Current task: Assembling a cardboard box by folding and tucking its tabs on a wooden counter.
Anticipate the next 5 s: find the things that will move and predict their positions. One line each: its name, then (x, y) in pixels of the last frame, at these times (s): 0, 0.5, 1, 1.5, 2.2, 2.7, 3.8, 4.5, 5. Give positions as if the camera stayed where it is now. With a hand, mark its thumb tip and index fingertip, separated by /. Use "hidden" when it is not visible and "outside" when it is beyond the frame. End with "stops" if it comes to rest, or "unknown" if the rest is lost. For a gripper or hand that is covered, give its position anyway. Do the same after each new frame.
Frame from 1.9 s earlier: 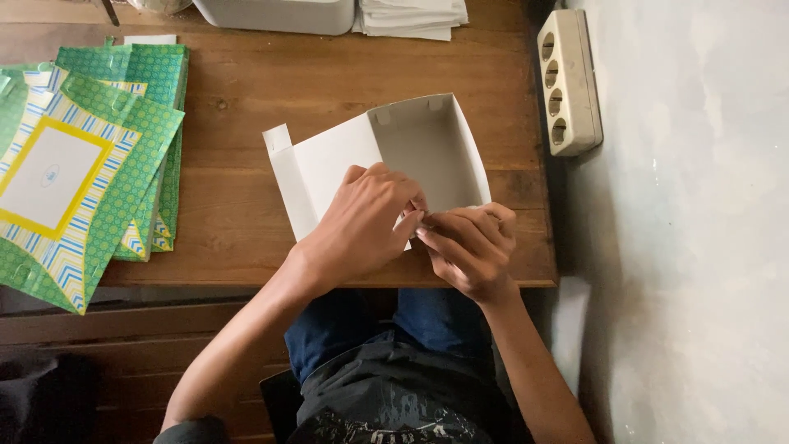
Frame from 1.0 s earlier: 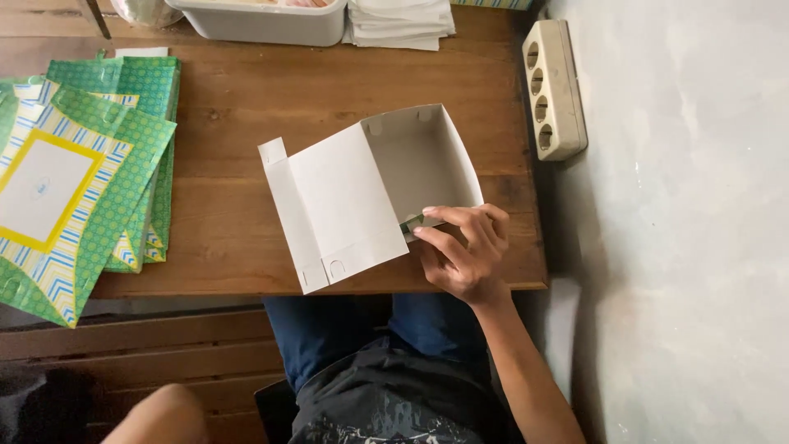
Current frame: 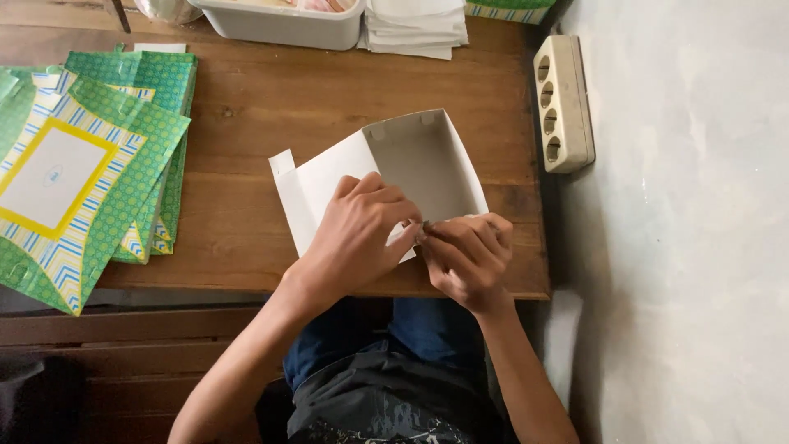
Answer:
left hand: (416, 227)/(408, 229) (414, 229)/(410, 234) (411, 222)/(403, 227) (412, 222)/(406, 220) (408, 222)/(406, 223) (398, 216)/(400, 217) (417, 232)/(416, 228) (413, 234)/(408, 236) (420, 249)/(408, 243)

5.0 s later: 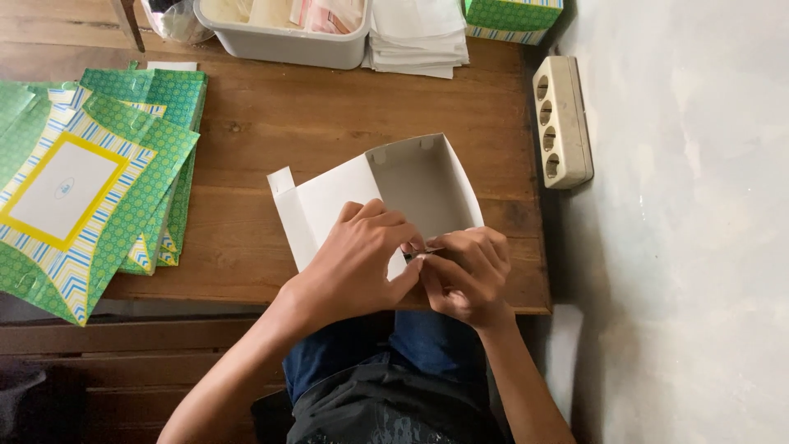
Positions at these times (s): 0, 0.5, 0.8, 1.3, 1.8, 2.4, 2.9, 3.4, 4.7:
green patterned cardboard box with white interior: (383, 211) (382, 216) (383, 216) (384, 217) (382, 218) (384, 214) (376, 213) (367, 200) (411, 157)
left hand: (422, 263)/(410, 257) (418, 271)/(405, 261) (411, 261)/(399, 265) (417, 263)/(408, 260) (410, 264)/(411, 259) (416, 266)/(411, 260) (453, 364)/(448, 350) (433, 328)/(364, 265) (359, 103)/(354, 94)
right hand: (425, 254)/(419, 258) (424, 258)/(417, 252) (423, 257)/(423, 248) (424, 254)/(425, 249) (427, 259)/(427, 248) (476, 218)/(474, 197) (474, 204)/(472, 173) (432, 158)/(417, 144) (469, 103)/(468, 107)

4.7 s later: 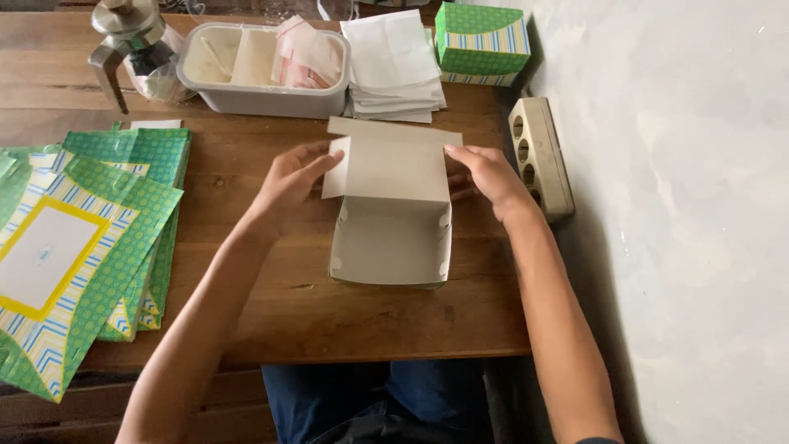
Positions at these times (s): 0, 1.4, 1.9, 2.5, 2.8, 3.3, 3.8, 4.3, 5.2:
green patterned cardboard box with white interior: (394, 202) (379, 188) (370, 194) (364, 198) (359, 195) stops
left hand: (340, 155)/(335, 145) (450, 180)/(449, 174) (420, 180)/(417, 170) (414, 180)/(413, 169) (406, 176)/(409, 163) (407, 177)/(414, 158) (414, 176)/(417, 166) (409, 175)/(410, 167) (410, 176)/(406, 169)
right hand: (447, 147)/(447, 150) (440, 160)/(450, 148) (442, 172)/(452, 157) (448, 160)/(449, 156) (443, 158)/(442, 167) (432, 157)/(429, 162) (432, 158)/(428, 165) (433, 156)/(432, 167) (422, 161)/(422, 165)

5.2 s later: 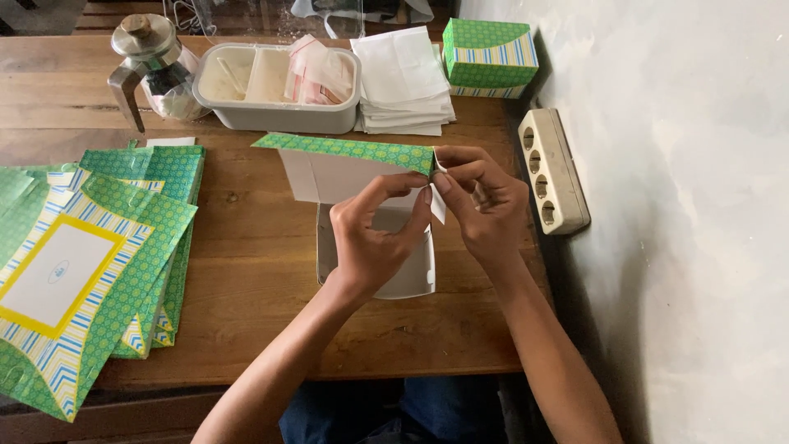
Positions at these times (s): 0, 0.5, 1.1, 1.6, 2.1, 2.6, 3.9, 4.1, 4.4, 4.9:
left hand: (426, 191)/(423, 184) (420, 190)/(423, 187) (422, 188)/(421, 186) (420, 188)/(418, 184) (420, 190)/(413, 176) (410, 179)/(406, 169) (420, 181)/(417, 178) (424, 185)/(422, 182) (411, 180)/(412, 178) (416, 177)/(404, 167)
right hand: (437, 176)/(437, 180) (430, 179)/(432, 176) (431, 194)/(424, 177) (438, 192)/(423, 180) (433, 183)/(434, 177) (412, 188)/(412, 176) (426, 180)/(431, 179) (429, 177)/(431, 175) (420, 185)/(421, 174) (404, 196)/(423, 177)

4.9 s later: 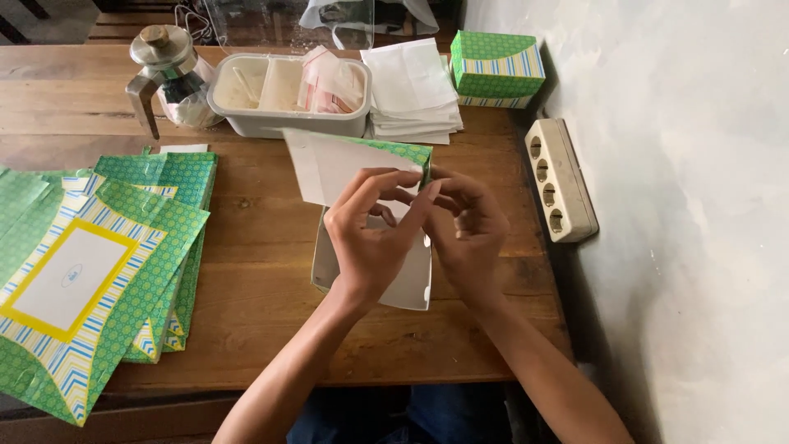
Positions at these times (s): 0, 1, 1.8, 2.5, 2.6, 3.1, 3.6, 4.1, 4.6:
green patterned cardboard box with white interior: (374, 216) (367, 208) (362, 206) (381, 198) (384, 193) (398, 183) (433, 171) (447, 170) (436, 172)
left hand: (430, 184)/(419, 175) (424, 183)/(421, 186) (418, 182)/(412, 195) (309, 160)/(277, 154) (318, 169)/(260, 126) (329, 169)/(321, 155) (390, 194)/(386, 183) (385, 197)/(381, 182) (381, 195)/(372, 182)
right hand: (418, 203)/(437, 184) (407, 209)/(438, 191) (400, 216)/(423, 170) (453, 174)/(456, 139) (451, 164)/(449, 135) (459, 148)/(470, 124) (425, 187)/(406, 215) (413, 199)/(409, 219) (406, 179)/(410, 177)

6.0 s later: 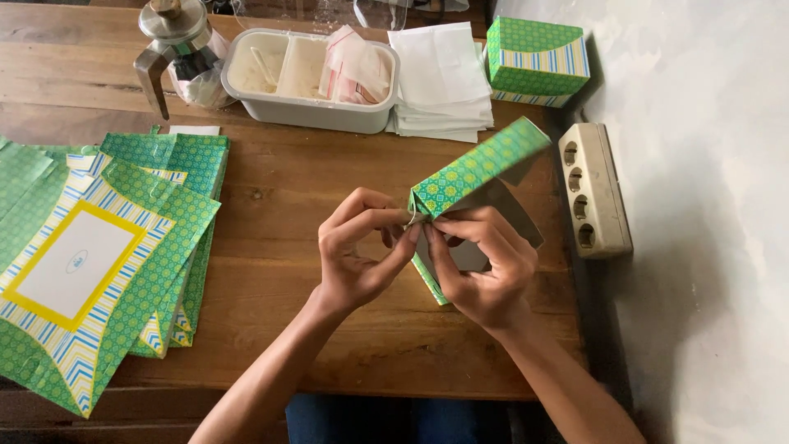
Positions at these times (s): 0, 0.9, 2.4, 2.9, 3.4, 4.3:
green patterned cardboard box with white interior: (471, 210) (474, 213) (415, 217) (419, 211) (425, 215) (447, 216)
left hand: (422, 225)/(412, 224) (417, 221)/(418, 219) (346, 179)/(345, 177) (358, 169)/(363, 156) (382, 180)/(357, 141) (411, 200)/(415, 182)
right hand: (430, 222)/(432, 224) (423, 226)/(426, 220) (500, 181)/(505, 144) (490, 195)/(494, 166) (498, 170)/(509, 136) (512, 156)/(507, 156)

